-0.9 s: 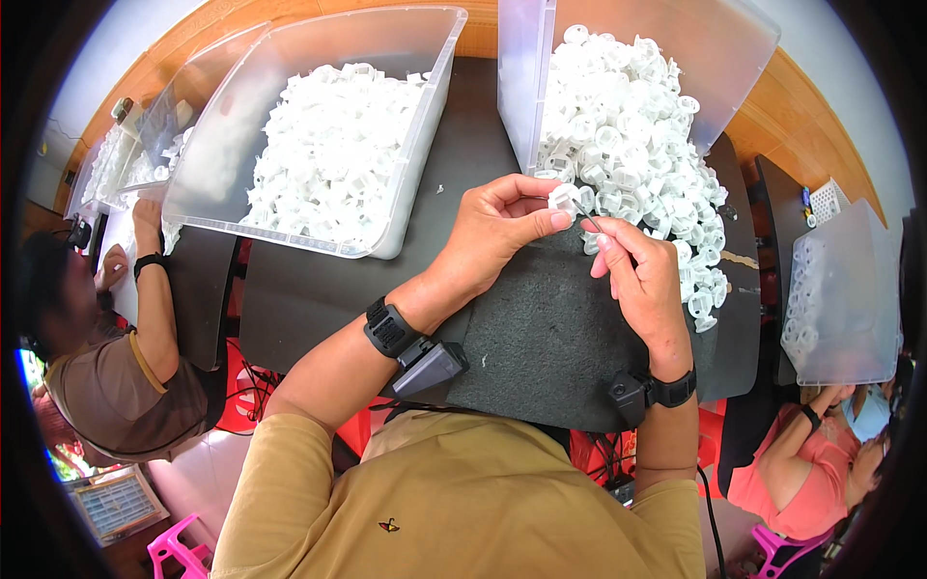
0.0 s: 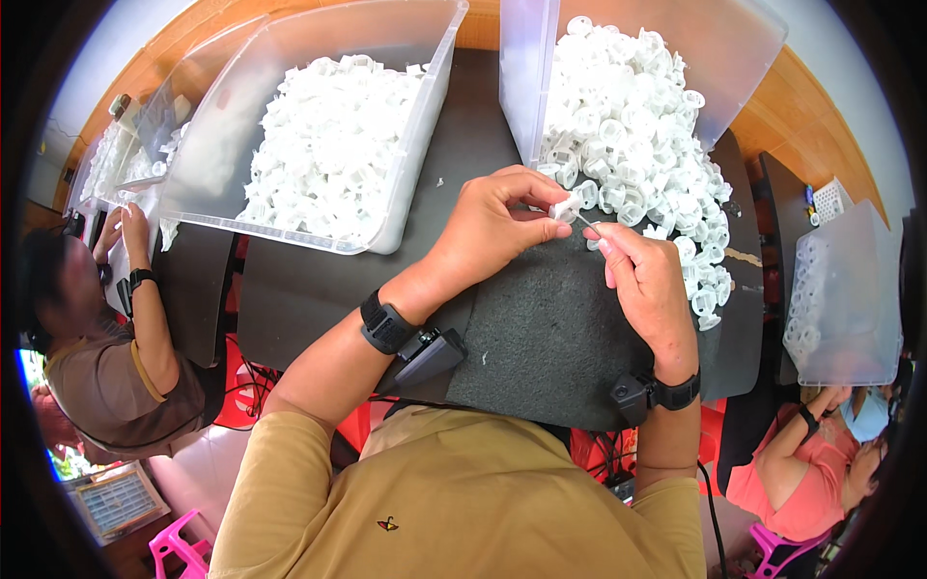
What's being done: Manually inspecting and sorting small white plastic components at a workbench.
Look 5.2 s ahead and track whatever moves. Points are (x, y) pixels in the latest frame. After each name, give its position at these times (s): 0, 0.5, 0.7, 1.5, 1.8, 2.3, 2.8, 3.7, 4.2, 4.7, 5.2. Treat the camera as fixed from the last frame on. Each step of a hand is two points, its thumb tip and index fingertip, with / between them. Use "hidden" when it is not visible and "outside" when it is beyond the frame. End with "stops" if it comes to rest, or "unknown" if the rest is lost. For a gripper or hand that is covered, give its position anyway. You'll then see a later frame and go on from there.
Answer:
small white plastic component: (565, 208) (572, 223) (587, 232) (564, 191) (565, 194) (566, 193) (566, 205) (576, 218) (567, 210) stops
thin metal trimming tool: (589, 226) (628, 215) (617, 223) (596, 215) (594, 214) (590, 216) (583, 226) (608, 210) (613, 216) (596, 226) (592, 229)
left hand: (560, 228)/(563, 201) (568, 237)/(571, 214) (583, 253)/(588, 224) (564, 211)/(560, 182) (566, 214)/(560, 186) (565, 215)/(559, 185) (570, 222)/(566, 198) (573, 233)/(577, 203) (560, 224)/(565, 197) stops
right hand: (606, 241)/(595, 235) (615, 244)/(608, 230) (598, 235)/(598, 232) (611, 230)/(598, 213) (608, 231)/(594, 215) (602, 234)/(586, 222) (603, 246)/(597, 231) (594, 225)/(588, 224) (624, 238)/(609, 203) (621, 252)/(597, 217) (613, 253)/(590, 221)

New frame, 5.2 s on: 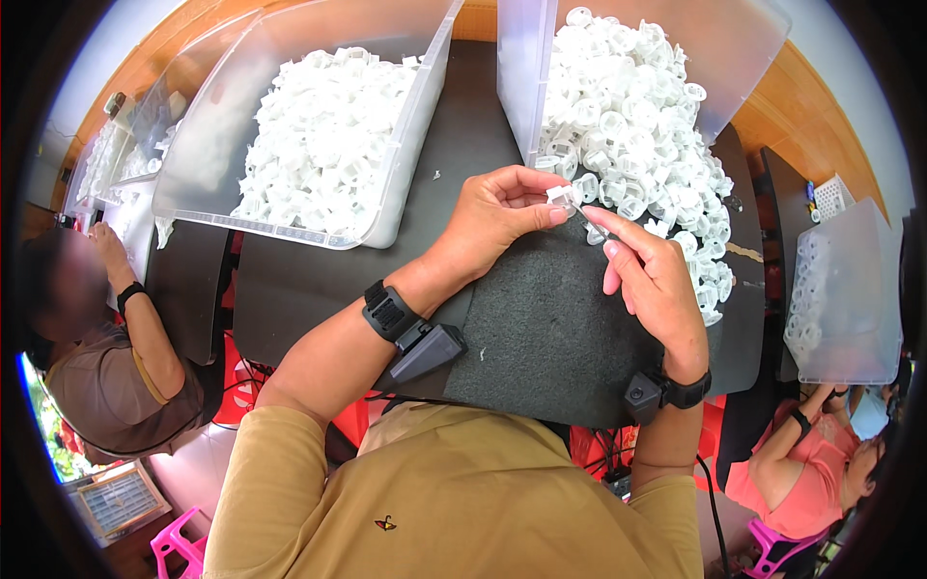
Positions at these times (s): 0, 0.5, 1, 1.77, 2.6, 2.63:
small white plastic component: (563, 198) (563, 199) (562, 199) (565, 201) (582, 218) (581, 218)
thin metal trimming tool: (592, 223) (593, 223) (591, 223) (592, 221) (615, 201) (613, 193)
right hand: (614, 247)/(590, 214) (612, 245)/(588, 213) (608, 246)/(585, 214) (612, 243)/(598, 215) (603, 222)/(599, 221) (604, 221)/(599, 221)

